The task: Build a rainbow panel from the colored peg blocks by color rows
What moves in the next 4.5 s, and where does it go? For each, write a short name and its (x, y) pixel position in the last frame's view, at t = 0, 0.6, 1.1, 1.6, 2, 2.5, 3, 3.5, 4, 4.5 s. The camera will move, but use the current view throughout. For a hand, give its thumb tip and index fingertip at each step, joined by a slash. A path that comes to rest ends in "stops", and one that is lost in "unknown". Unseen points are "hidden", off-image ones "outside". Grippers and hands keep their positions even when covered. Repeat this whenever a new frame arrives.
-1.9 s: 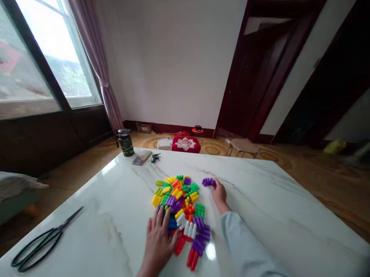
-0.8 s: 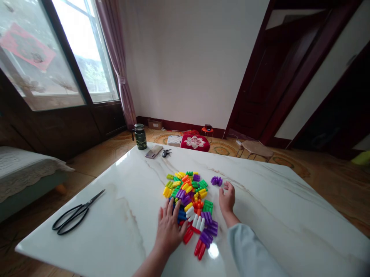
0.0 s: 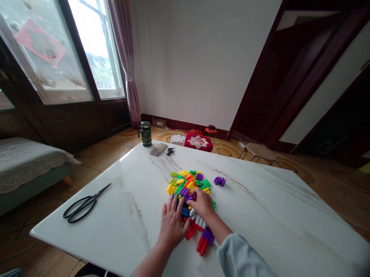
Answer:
purple peg block: (190, 198) (203, 192) (222, 193) (219, 186) (218, 183) stops
purple peg block: (184, 192) (184, 192) (184, 192) (184, 192) (184, 192) (184, 192) (184, 192) (184, 192) (188, 190) (225, 192)
right hand: (188, 200)/(191, 196) (206, 193)/(203, 188) (227, 194)/(228, 190) (219, 189)/(221, 188) (218, 190)/(216, 190) (217, 190)/(215, 186) (216, 191)/(214, 186) (217, 190)/(213, 187) (187, 191)/(185, 188) (226, 195)/(224, 192)

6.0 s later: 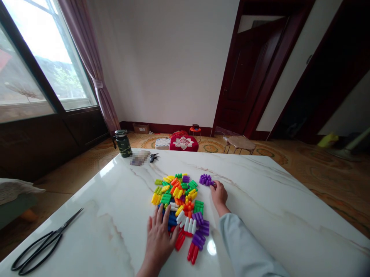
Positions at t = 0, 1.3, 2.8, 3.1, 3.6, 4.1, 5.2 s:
purple peg block: (212, 183) (203, 197) stops
green peg block: (193, 185) (193, 185) hidden hidden hidden (194, 176) (194, 177)
left hand: (173, 225)/(169, 207) (163, 220)/(167, 213) (203, 183)/(206, 182) (207, 182)/(208, 181) (205, 180)/(207, 178) (203, 186)/(204, 178) (210, 182)/(207, 183)
right hand: (212, 186)/(213, 183) (230, 222)/(228, 208) stops

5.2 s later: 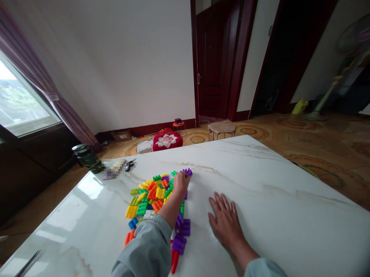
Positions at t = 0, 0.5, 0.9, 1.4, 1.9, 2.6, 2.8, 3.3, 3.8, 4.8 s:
purple peg block: hidden (191, 190) (195, 202) stops
purple peg block: (165, 182) (165, 182) (165, 182) (165, 182) (165, 182) (165, 182) (165, 182) (165, 182) (163, 188) (162, 202)
left hand: (189, 176)/(187, 177) (190, 187)/(191, 183) (147, 233)/(143, 217) (152, 237)/(138, 220) (150, 231)/(141, 215) (150, 232)/(145, 215) (150, 232)/(145, 216) (148, 231)/(143, 215) stops
right hand: (212, 214)/(210, 199) (212, 213)/(210, 199) (213, 212)/(211, 199) (212, 210)/(212, 198) (212, 211)/(212, 198) (188, 230)/(180, 215) (186, 233)/(176, 215) (162, 196)/(165, 184) (162, 184)/(157, 182) (162, 196)/(159, 198)

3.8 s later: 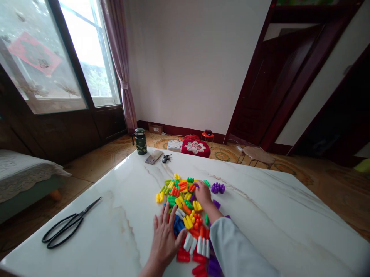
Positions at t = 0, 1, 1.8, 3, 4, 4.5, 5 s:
purple peg block: (216, 204) (216, 204) (216, 204) (216, 204) (226, 207) (230, 209) (227, 202)
purple peg block: (195, 192) (194, 205) stops
right hand: (197, 188)/(192, 184) (197, 199)/(193, 200) (224, 198)/(221, 194) (220, 199)/(219, 196) unknown

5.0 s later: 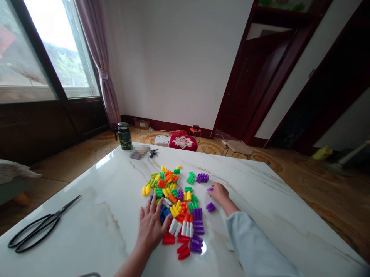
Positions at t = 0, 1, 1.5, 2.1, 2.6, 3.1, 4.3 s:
purple peg block: (210, 207) (210, 207) (210, 210) (210, 191) (205, 185) (205, 181) (205, 181)
purple peg block: (210, 189) (208, 181) stops
right hand: (210, 192)/(211, 189) (209, 184)/(212, 179) (215, 215)/(207, 209) (207, 193)/(209, 190) (204, 188)/(206, 188) (202, 192)/(200, 186) (202, 193)/(197, 185)

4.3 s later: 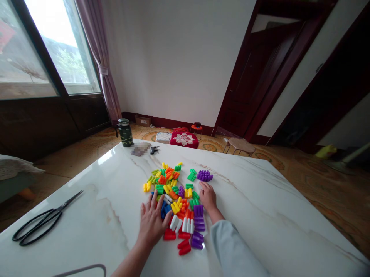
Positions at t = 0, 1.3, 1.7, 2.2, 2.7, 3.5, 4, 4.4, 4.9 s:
purple peg block: (182, 192) (182, 192) (180, 187) (201, 189) (199, 187) (200, 179) stops
right hand: (204, 190)/(198, 182) (191, 192)/(187, 184) (181, 191)/(180, 186) (204, 186)/(202, 186) (202, 191)/(202, 189) (199, 188)/(197, 184) (198, 187)/(195, 182) (200, 187)/(198, 184) (202, 213)/(201, 208)

